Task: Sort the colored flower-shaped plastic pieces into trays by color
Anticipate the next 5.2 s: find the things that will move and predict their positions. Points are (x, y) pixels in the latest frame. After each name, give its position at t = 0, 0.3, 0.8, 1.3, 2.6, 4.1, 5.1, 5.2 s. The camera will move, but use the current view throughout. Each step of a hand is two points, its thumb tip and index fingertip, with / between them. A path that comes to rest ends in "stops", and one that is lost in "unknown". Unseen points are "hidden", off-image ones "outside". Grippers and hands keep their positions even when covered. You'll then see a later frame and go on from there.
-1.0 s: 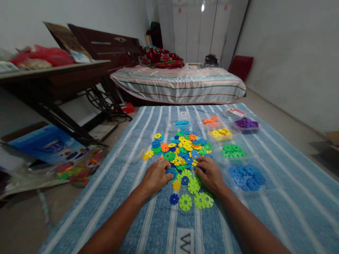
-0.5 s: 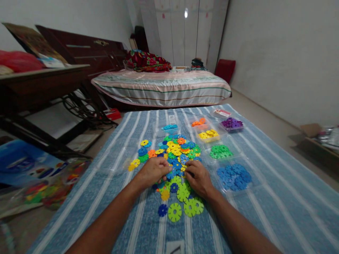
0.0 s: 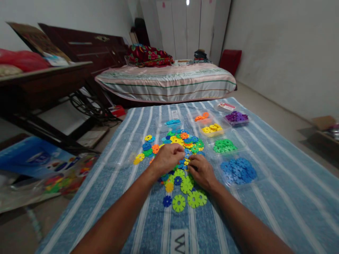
green flower-shaped piece: hidden (164, 171) (163, 171) (181, 158) hidden hidden hidden hidden
left hand: (184, 155)/(184, 157) (160, 171)/(160, 173) (163, 176)/(160, 175) (182, 158)/(178, 160) (170, 168)/(172, 162) (171, 150)/(173, 151) (161, 158)/(161, 161) (161, 155)/(161, 159)

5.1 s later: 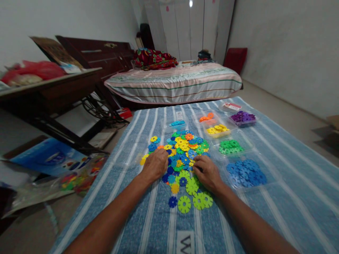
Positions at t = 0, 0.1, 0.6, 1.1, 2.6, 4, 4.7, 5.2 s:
yellow flower-shaped piece: (175, 188) (175, 188) (175, 188) (175, 188) hidden (202, 122) hidden hidden
left hand: (167, 158)/(167, 161) (167, 155)/(167, 159) (199, 125)/(199, 123) (174, 167)/(174, 172) (200, 131)/(198, 132) (199, 129)/(200, 129) (184, 164)/(184, 162) (185, 164)/(185, 165)

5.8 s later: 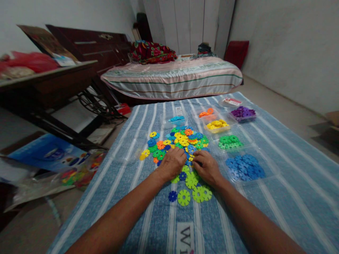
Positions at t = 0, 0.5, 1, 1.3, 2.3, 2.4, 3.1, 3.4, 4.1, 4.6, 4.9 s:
yellow flower-shaped piece: hidden hidden hidden hidden (182, 155) (182, 155) (183, 152) (205, 120) hidden hidden hidden
left hand: (185, 158)/(183, 161) (180, 147)/(178, 156) (220, 144)/(222, 144) (186, 154)/(188, 157) (182, 159)/(183, 157) (182, 157)/(183, 159) (182, 153)/(182, 154) (203, 126)/(200, 121) (182, 162)/(183, 158) (183, 161)/(184, 158) (182, 157)/(181, 159)
right hand: (194, 162)/(191, 164) (196, 158)/(194, 158) (205, 155)/(199, 154) (205, 155)/(199, 151) (202, 156)/(197, 153) (201, 156)/(197, 153) (201, 156)/(196, 153) (200, 156)/(196, 153) (200, 157)/(195, 155) stops

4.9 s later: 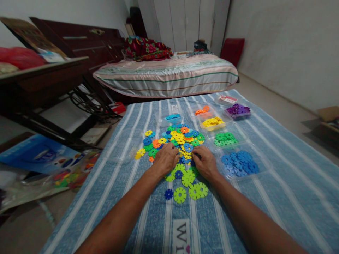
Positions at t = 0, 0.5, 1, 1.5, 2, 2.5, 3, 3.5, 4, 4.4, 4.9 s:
left hand: (178, 156)/(177, 158) (176, 151)/(172, 158) (176, 159)/(171, 164) (172, 138)/(170, 142) (177, 147)/(176, 149) (183, 165)/(183, 163) (185, 165)/(188, 159) (186, 164)/(188, 157) (179, 153)/(181, 155) (201, 143)/(202, 143) (183, 159)/(185, 161)

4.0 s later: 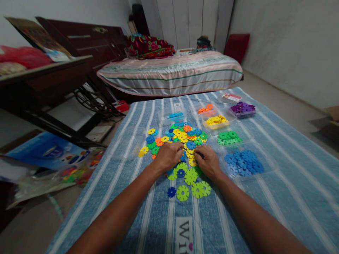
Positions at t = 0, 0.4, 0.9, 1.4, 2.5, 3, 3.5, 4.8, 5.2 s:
left hand: (182, 151)/(183, 153) (204, 142)/(205, 141) (186, 157)/(188, 159) (187, 154)/(186, 158) (188, 158)/(189, 160) (193, 163)/(189, 161) (189, 157)/(184, 159) (192, 149)/(190, 147) (186, 141)/(185, 147)

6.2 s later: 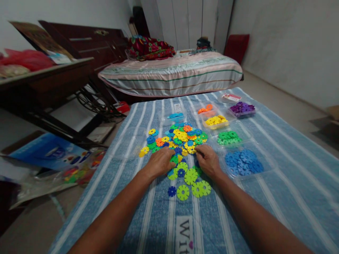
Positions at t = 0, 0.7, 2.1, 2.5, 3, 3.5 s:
left hand: (173, 164)/(174, 159) (170, 161)/(168, 162) (171, 164)/(169, 161) (170, 162)/(168, 162) (197, 130)/(194, 128) (197, 173)/(193, 171)

